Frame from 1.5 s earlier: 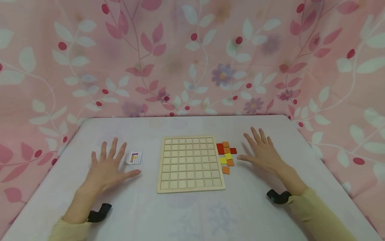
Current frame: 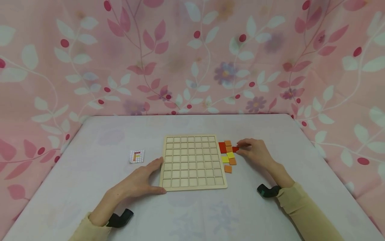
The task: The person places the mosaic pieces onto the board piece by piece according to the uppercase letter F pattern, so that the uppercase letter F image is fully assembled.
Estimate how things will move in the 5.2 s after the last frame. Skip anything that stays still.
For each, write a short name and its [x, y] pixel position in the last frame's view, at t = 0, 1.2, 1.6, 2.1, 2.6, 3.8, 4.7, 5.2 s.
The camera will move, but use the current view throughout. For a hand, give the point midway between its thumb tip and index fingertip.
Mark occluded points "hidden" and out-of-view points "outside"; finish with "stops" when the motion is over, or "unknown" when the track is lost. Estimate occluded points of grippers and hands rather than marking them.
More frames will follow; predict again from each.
red square mosaic tile: [235, 149] [214, 143] [207, 143] [200, 143] stops
right hand: [236, 149] [215, 143] [207, 142] [200, 142] [199, 144] [199, 144] [209, 138] [224, 140]

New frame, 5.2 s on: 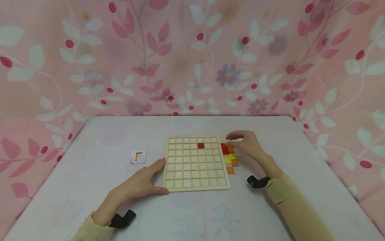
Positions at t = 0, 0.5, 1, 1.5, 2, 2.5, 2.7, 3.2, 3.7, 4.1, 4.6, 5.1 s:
red square mosaic tile: [224, 146] [224, 146] [224, 145] [225, 145] [225, 144] [226, 144] [226, 144] [226, 144] [222, 142] [213, 141] [203, 143] [196, 143]
right hand: [225, 141] [227, 143] [225, 144] [226, 144] [227, 144] [227, 144] [227, 144] [227, 144] [222, 142] [213, 140] [203, 142] [197, 142]

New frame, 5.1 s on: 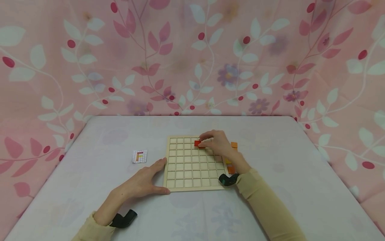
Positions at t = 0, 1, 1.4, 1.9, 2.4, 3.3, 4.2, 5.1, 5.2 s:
right hand: [198, 142] [194, 145] [194, 145] [194, 145] [194, 145] [210, 140] [230, 143] [227, 151] [226, 151]

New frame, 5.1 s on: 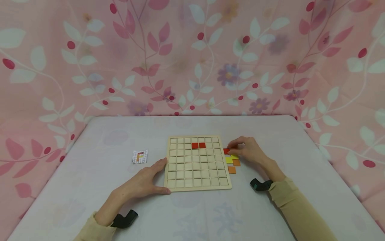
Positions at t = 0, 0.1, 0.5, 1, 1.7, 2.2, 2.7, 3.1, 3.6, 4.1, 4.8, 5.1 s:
red square mosaic tile: [227, 151] [227, 151] [226, 149] [226, 149] [227, 148] [223, 146] [217, 146] [208, 145] [198, 144] [190, 145] stops
right hand: [227, 151] [227, 151] [228, 149] [227, 149] [227, 148] [224, 147] [218, 145] [209, 145] [198, 144] [190, 144] [187, 145] [187, 145]

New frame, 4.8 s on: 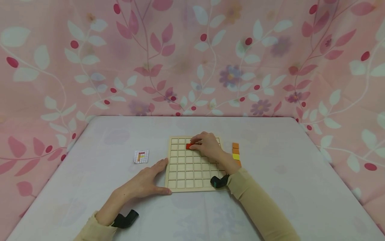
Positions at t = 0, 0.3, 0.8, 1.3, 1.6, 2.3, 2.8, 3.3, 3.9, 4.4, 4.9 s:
right hand: [189, 145] [188, 146] [188, 146] [203, 143] [219, 141] [238, 142] [238, 145] [238, 146] [238, 146] [237, 145] [231, 143]

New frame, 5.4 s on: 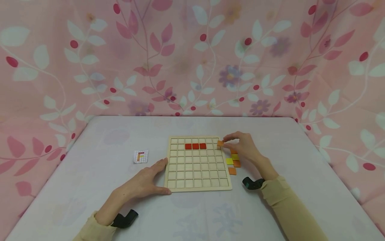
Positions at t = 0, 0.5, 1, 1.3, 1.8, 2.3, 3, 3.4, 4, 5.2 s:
orange square mosaic tile: [220, 143] [203, 145] [194, 146] [190, 150] [189, 153] stops
right hand: [222, 144] [204, 145] [194, 146] [190, 149] [189, 152] [189, 153] [189, 152] [189, 152] [192, 150] [234, 145]

